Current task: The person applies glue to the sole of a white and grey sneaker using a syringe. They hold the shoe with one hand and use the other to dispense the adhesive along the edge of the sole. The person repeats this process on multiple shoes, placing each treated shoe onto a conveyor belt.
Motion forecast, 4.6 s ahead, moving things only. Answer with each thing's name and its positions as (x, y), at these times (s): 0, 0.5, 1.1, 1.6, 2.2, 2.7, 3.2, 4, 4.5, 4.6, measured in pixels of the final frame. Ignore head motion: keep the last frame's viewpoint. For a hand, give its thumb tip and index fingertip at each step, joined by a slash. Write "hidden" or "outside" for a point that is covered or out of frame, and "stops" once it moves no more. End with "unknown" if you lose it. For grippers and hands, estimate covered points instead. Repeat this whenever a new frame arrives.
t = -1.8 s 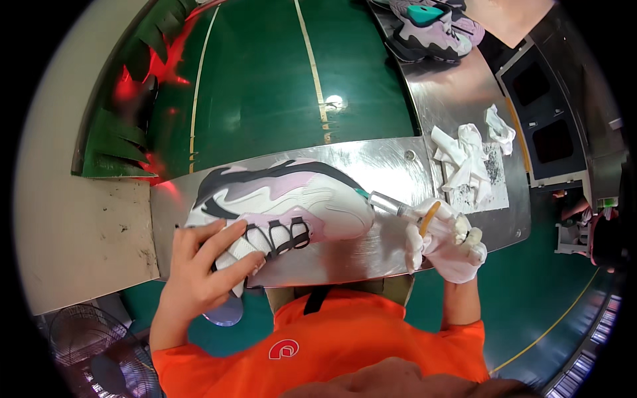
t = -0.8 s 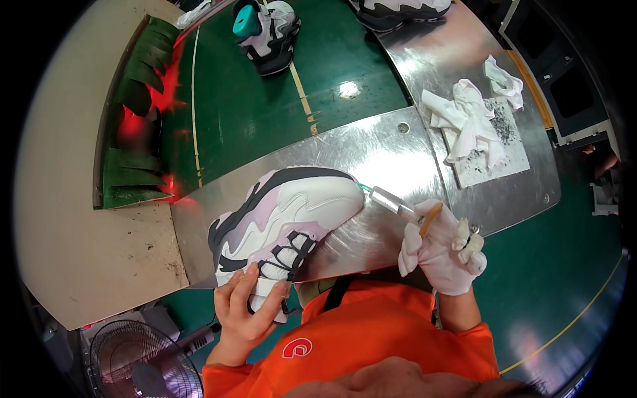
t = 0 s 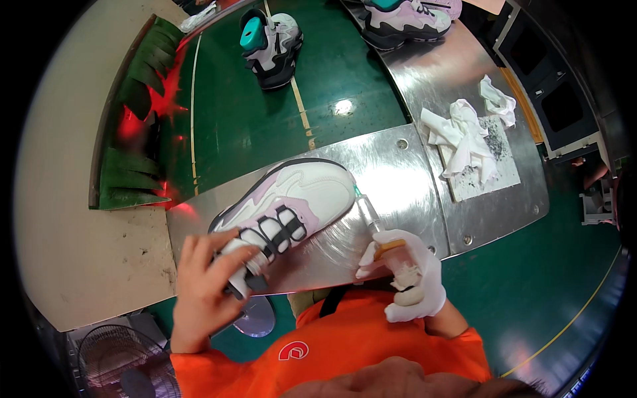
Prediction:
white, lilac and black sneaker: (281, 211) (272, 199) (212, 236) (176, 239) (269, 276) (300, 275) (243, 242) (189, 84) (206, 48) (207, 44)
clear glue syringe with green tip: (373, 224) (354, 227) (323, 227) (193, 221) (413, 28) (547, 137) (558, 56) hidden hidden hidden
left hand: (244, 283)/(248, 251) (231, 202)/(267, 155) (220, 206)/(238, 152) (123, 198)/(141, 154) (317, 254)/(286, 94) (373, 255)/(375, 114) (247, 197)/(247, 128) (169, 114)/(178, 115) (193, 70)/(202, 73) (194, 66)/(204, 67)
right hand: (379, 315)/(373, 235) (347, 310)/(349, 246) (395, 366)/(327, 258) (272, 332)/(217, 227) (386, 312)/(459, 61) (471, 268)/(543, 131) (435, 140)/(495, 67) (451, 182)/(456, 186) (470, 196)/(471, 212) (471, 197)/(472, 214)

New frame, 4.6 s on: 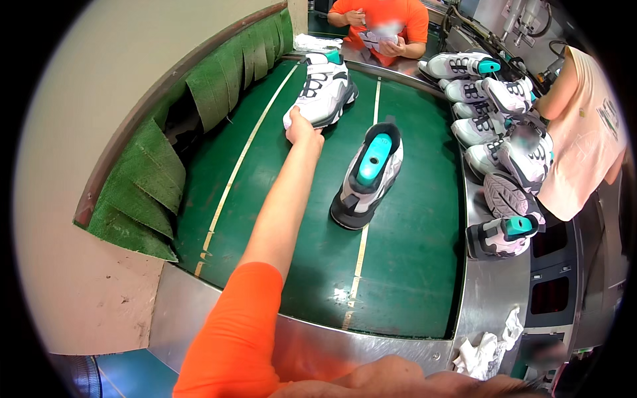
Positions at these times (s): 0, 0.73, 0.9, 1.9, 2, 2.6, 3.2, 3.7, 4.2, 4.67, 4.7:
white, lilac and black sneaker: (322, 93) (327, 90) (326, 92) (323, 99) (323, 97) (351, 87) (361, 96) stops
white, lilac and black sneaker: (368, 175) (368, 175) (368, 175) (368, 175) (368, 175) (368, 175) (368, 175) (372, 173) (316, 393) (311, 389) (311, 389)
clear glue syringe with green tip: hidden hidden hidden hidden hidden hidden hidden (449, 387) outside outside outside
left hand: (294, 104)/(299, 111) (304, 101)/(307, 109) (308, 103)/(307, 110) (345, 127)/(347, 109) (345, 131)/(352, 114) (347, 124)/(323, 89) (343, 143)/(394, 153) (368, 182)/(372, 144) outside stops
right hand: (452, 391)/outside (457, 393)/outside (456, 394)/outside (459, 390)/(453, 391) (458, 390)/(453, 391) (448, 397)/(452, 397) (437, 397)/(434, 395) outside/(451, 386) outside outside outside

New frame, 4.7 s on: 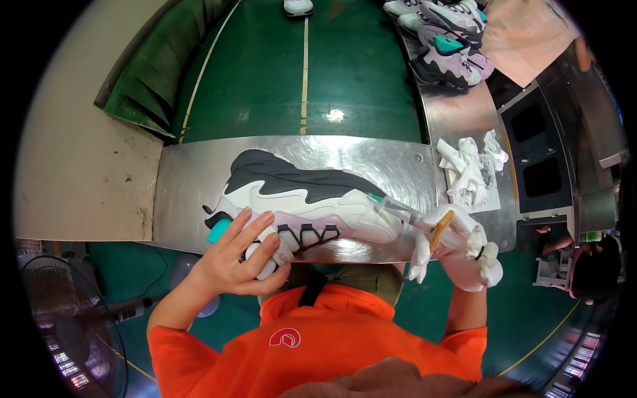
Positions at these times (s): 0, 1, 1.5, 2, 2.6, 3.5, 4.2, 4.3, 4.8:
white, lilac and black sneaker: (304, 204) (303, 214) (297, 217) (298, 215) (301, 213) (315, 170) (302, 175) (306, 174) (245, 163)
clear glue syringe with green tip: (410, 216) (420, 207) (422, 215) (428, 224) (426, 223) (384, 212) (420, 202) (427, 195) (279, 115)
left hand: (274, 258)/(284, 264) (279, 250)/(297, 243) (284, 263)/(298, 254) (285, 266)/(299, 255) (279, 262)/(300, 251) (269, 199)/(306, 142) (388, 164)/(386, 148) (385, 150)/(381, 124) (178, 93)/(201, 72)
right hand: (478, 280)/(422, 218) (476, 256)/(428, 213) (483, 266)/(429, 219) (480, 282)/(434, 226) (451, 308)/(429, 235) (369, 285)/(376, 227) (425, 273)/(419, 215) (445, 288)/(428, 210) (388, 230)/(304, 125)

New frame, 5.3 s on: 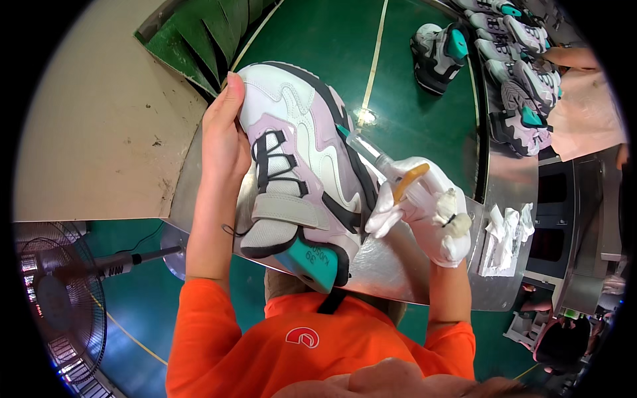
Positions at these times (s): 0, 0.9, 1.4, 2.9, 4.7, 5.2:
white, lilac and black sneaker: (304, 169) (304, 166) (309, 163) (327, 158) (242, 23) (242, 23)
white, lilac and black sneaker: (439, 58) (439, 58) (439, 58) (439, 58) (412, 55) (467, 65)
clear glue syringe with green tip: (376, 159) (390, 187) (443, 161) (489, 240) (474, 252) (487, 243)
left hand: (229, 75)/(261, 75) (232, 78)/(263, 82) (238, 80)/(262, 82) (286, 77)/(293, 67) (435, 33)/(410, 7) (450, 81)/(462, 56)
right hand: (447, 242)/(382, 163) (456, 264)/(407, 191) (473, 224)/(451, 161) (457, 244)/(488, 235) (441, 256)/(470, 244) (455, 243)/(482, 235)

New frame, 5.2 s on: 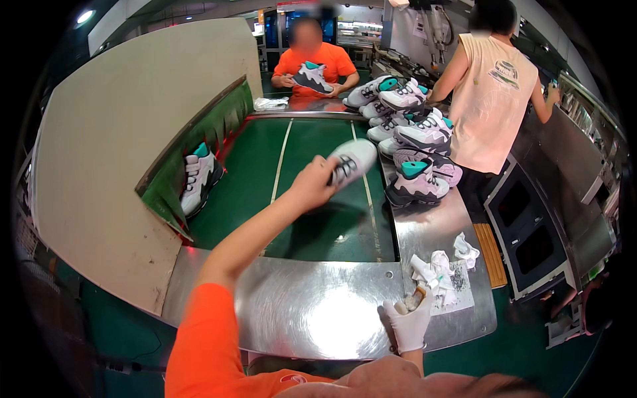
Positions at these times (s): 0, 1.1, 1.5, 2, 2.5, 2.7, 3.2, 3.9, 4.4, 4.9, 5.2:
white, lilac and black sneaker: (343, 167) (315, 318) stops
clear glue syringe with green tip: (422, 291) (438, 298) (423, 300) (367, 306) (412, 292) (442, 293) (441, 297) (370, 314) (364, 312) (364, 313) (371, 316)
left hand: (336, 186)/(336, 163) (284, 346)/(295, 346) (286, 344)/(300, 344) (297, 339)/(307, 337) (292, 339)/(302, 340) (292, 340)/(303, 342) (288, 347)/(298, 351) (297, 341)/(307, 341) stops
right hand: (388, 303)/(416, 287) (413, 329)/(434, 298) (407, 336)/(420, 307) (425, 343)/(380, 312) (404, 337)/(417, 297) (424, 328)/(439, 301) (420, 330)/(440, 304) (425, 357)/(384, 323) (417, 348)/(379, 315) (413, 348)/(380, 318) (417, 348)/(386, 322)

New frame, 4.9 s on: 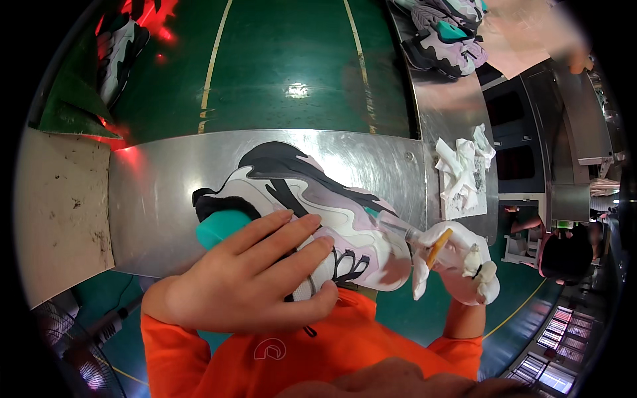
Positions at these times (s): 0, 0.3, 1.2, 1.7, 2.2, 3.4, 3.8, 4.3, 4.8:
white, lilac and black sneaker: (314, 221) (318, 226) (328, 233) (332, 236) (321, 243) (324, 243) (328, 243) (351, 236) (359, 222)
clear glue syringe with green tip: (400, 228) (410, 233) (426, 252) (427, 261) (427, 258) (427, 277) (423, 280) (410, 273) (376, 262)
left hand: (303, 284)/(322, 290) (300, 285)/(319, 286) (295, 282)/(318, 278) (288, 290)/(307, 283) (292, 310)/(307, 303) (288, 309)/(304, 306) (289, 310)/(310, 302) (294, 294)/(323, 272) (299, 289)/(328, 202)
right hand: (480, 301)/(416, 232) (484, 300)/(423, 239) (487, 298)/(438, 251) (473, 318)/(428, 266) (468, 312)/(434, 263) (456, 333)/(425, 279) (420, 340)/(418, 289) (386, 352)/(406, 291) (353, 332)/(363, 290)

